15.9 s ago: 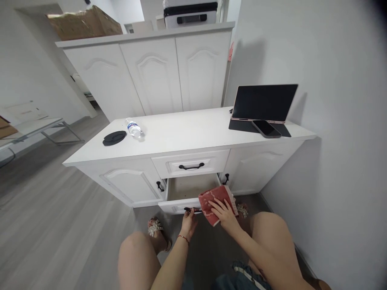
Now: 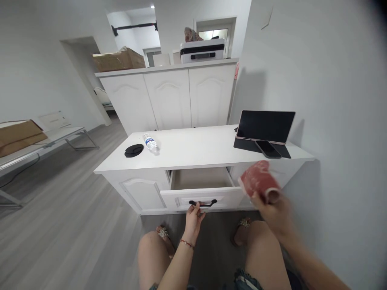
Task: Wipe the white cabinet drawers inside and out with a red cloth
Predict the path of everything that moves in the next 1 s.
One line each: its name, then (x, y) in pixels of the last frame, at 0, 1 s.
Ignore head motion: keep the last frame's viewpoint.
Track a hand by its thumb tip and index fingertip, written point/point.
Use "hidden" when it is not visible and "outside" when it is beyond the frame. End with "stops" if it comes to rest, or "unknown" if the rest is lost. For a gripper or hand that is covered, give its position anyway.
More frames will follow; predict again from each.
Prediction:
red cloth: (259, 182) (176, 200)
right hand: (254, 191)/(256, 194) (180, 211)/(172, 210)

